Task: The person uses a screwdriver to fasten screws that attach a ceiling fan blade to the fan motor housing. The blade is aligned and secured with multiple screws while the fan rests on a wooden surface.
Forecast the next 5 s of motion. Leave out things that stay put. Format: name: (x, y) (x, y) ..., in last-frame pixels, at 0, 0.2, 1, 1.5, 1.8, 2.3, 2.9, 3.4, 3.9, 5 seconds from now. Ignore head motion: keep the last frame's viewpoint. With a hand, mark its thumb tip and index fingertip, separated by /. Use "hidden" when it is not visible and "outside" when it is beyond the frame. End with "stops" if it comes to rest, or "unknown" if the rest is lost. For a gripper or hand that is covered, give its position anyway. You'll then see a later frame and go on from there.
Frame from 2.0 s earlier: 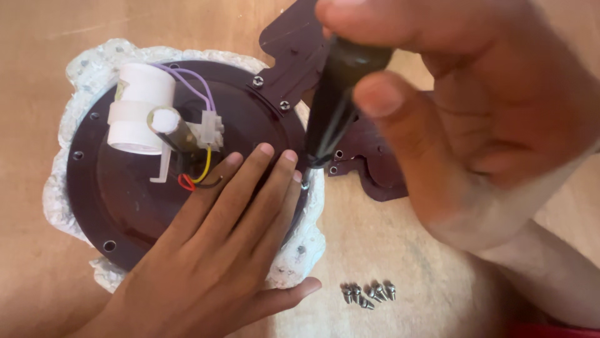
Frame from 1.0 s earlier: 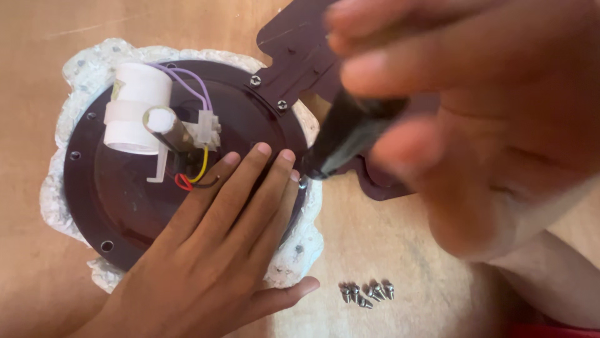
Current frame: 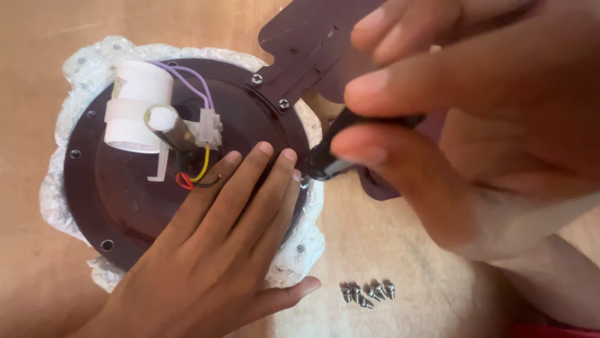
black-handled screwdriver: (339, 136) (333, 111) (345, 135) (339, 124) (342, 123) (334, 121) (342, 117) (342, 122) (346, 110) (339, 128)
right hand: (348, 131)/(387, 64) (339, 138)/(378, 71) (351, 117)/(390, 50) (370, 100)/(370, 50) (361, 129)/(382, 52) (316, 131)/(353, 72) (365, 102)/(380, 44) (385, 103)/(393, 43) (391, 103)/(397, 37) (382, 105)/(386, 50)

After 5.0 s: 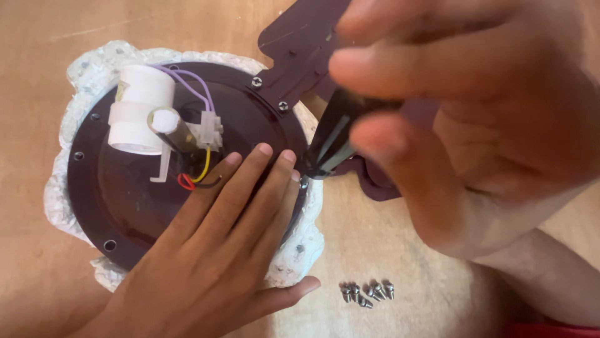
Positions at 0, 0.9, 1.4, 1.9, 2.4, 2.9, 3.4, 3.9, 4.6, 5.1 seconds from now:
black-handled screwdriver: (339, 130) (342, 127) (343, 125) (347, 129) (347, 124) (342, 113) (342, 119) (342, 132) (347, 127) (334, 115)
right hand: (381, 107)/(384, 54) (393, 109)/(382, 67) (350, 130)/(388, 70) (368, 108)/(399, 45) (352, 114)/(390, 46) (353, 109)/(375, 38) (363, 112)/(390, 45) (377, 117)/(388, 60) (368, 128)/(390, 62) (368, 106)/(377, 38)

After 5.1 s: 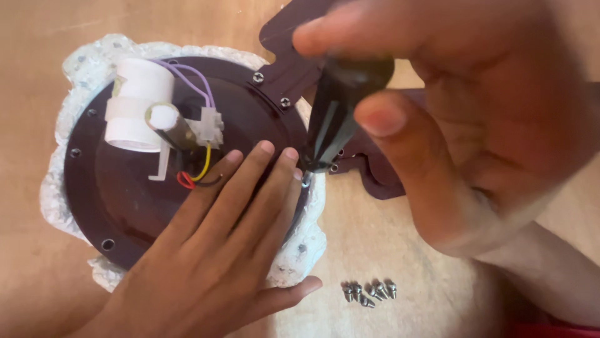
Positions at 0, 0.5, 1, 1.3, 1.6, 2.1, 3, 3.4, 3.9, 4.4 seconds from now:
black-handled screwdriver: (337, 111) (343, 111) (344, 123) (341, 108) (347, 128) (345, 130) (340, 137) (342, 129) (345, 128) (345, 122)
right hand: (374, 102)/(384, 30) (358, 132)/(382, 53) (366, 118)/(391, 48) (376, 112)/(393, 57) (347, 122)/(397, 64) (361, 102)/(389, 39) (351, 124)/(380, 74) (336, 138)/(374, 70) (364, 120)/(399, 37) (356, 110)/(386, 53)

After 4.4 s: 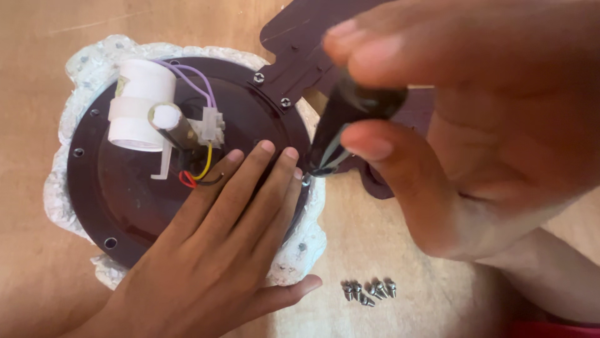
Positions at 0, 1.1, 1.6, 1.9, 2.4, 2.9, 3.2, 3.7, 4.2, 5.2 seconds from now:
black-handled screwdriver: (343, 124) (345, 111) (340, 120) (348, 111) (343, 127) (345, 127) (343, 112) (341, 100) (342, 122) (341, 127)
right hand: (354, 112)/(383, 56) (363, 114)/(378, 50) (364, 103)/(384, 36) (375, 84)/(407, 18) (368, 111)/(393, 54) (363, 93)/(393, 44) (350, 124)/(379, 40) (379, 80)/(394, 15) (374, 108)/(389, 50) (389, 104)/(392, 47)

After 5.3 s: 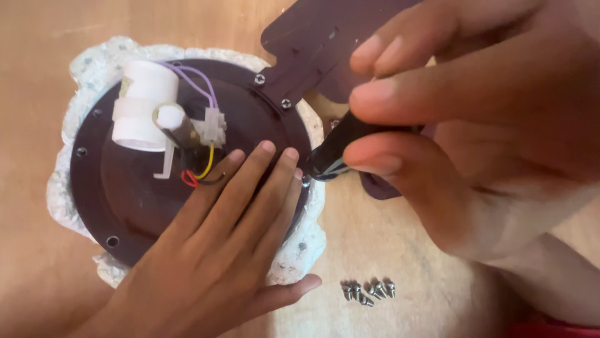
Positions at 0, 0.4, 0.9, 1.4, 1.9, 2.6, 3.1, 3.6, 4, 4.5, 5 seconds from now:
black-handled screwdriver: (341, 141) (346, 113) (344, 123) (340, 100) (335, 128) (329, 151) (423, 159) (336, 168) (335, 181) (322, 173) (428, 262)
small silver screw: (306, 183) (304, 185) (302, 186) (301, 185) (298, 185) (299, 185) (303, 198) (303, 183) (299, 190) (359, 243) (404, 284)
left hand: (315, 279)/(286, 170) (314, 278)/(286, 171) (314, 278)/(285, 168) (314, 279)/(285, 170) (314, 277)/(283, 171) (313, 279)/(285, 169) (294, 296)/(285, 261) (284, 337)/(279, 319) (289, 321)/(286, 307) (282, 329)/(276, 314) (282, 320)/(278, 309)
right hand: (389, 113)/(394, 57) (350, 121)/(376, 49) (349, 139)/(383, 75) (343, 131)/(371, 70) (332, 143)/(354, 77) (337, 143)/(367, 86) (325, 170)/(345, 159) (304, 199)/(323, 174) (312, 203)/(323, 175) (318, 198)/(317, 172) (413, 296)/(413, 274)

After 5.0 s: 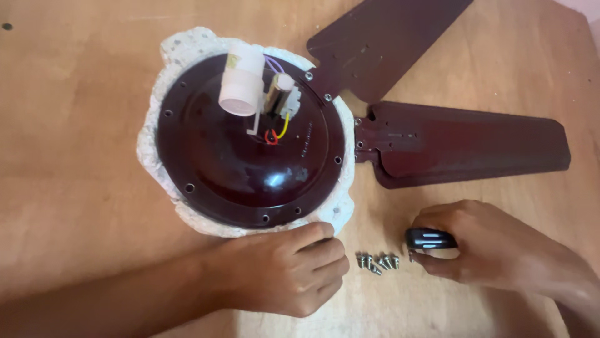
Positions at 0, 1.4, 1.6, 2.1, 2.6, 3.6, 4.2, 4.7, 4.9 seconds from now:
black-handled screwdriver: (431, 239) (357, 16) (375, 49) (423, 134) (420, 127) (372, 59) (369, 57) (367, 61) (365, 64)
maroon fan motor with attached blade: (250, 141) (252, 139) (236, 132) (232, 111) (233, 111) (225, 112) stops
white foam packing base: (187, 47) (188, 43) (200, 29) (254, 18) stops
small silver screw: (412, 257) (371, 249) stops
left hand: (316, 275)/(313, 265) (325, 242)/(354, 191) (283, 261)/(316, 215) (292, 234)/(293, 185) (301, 210)/(314, 117) (299, 193)/(304, 134) stops
right hand: (419, 267)/(418, 251) (332, 36)/(332, 4) (352, 78)/(356, 39) (397, 193)/(386, 99) (405, 185)/(386, 98) (376, 56)/outside (375, 50)/outside (376, 55)/outside (373, 45)/(396, 3)

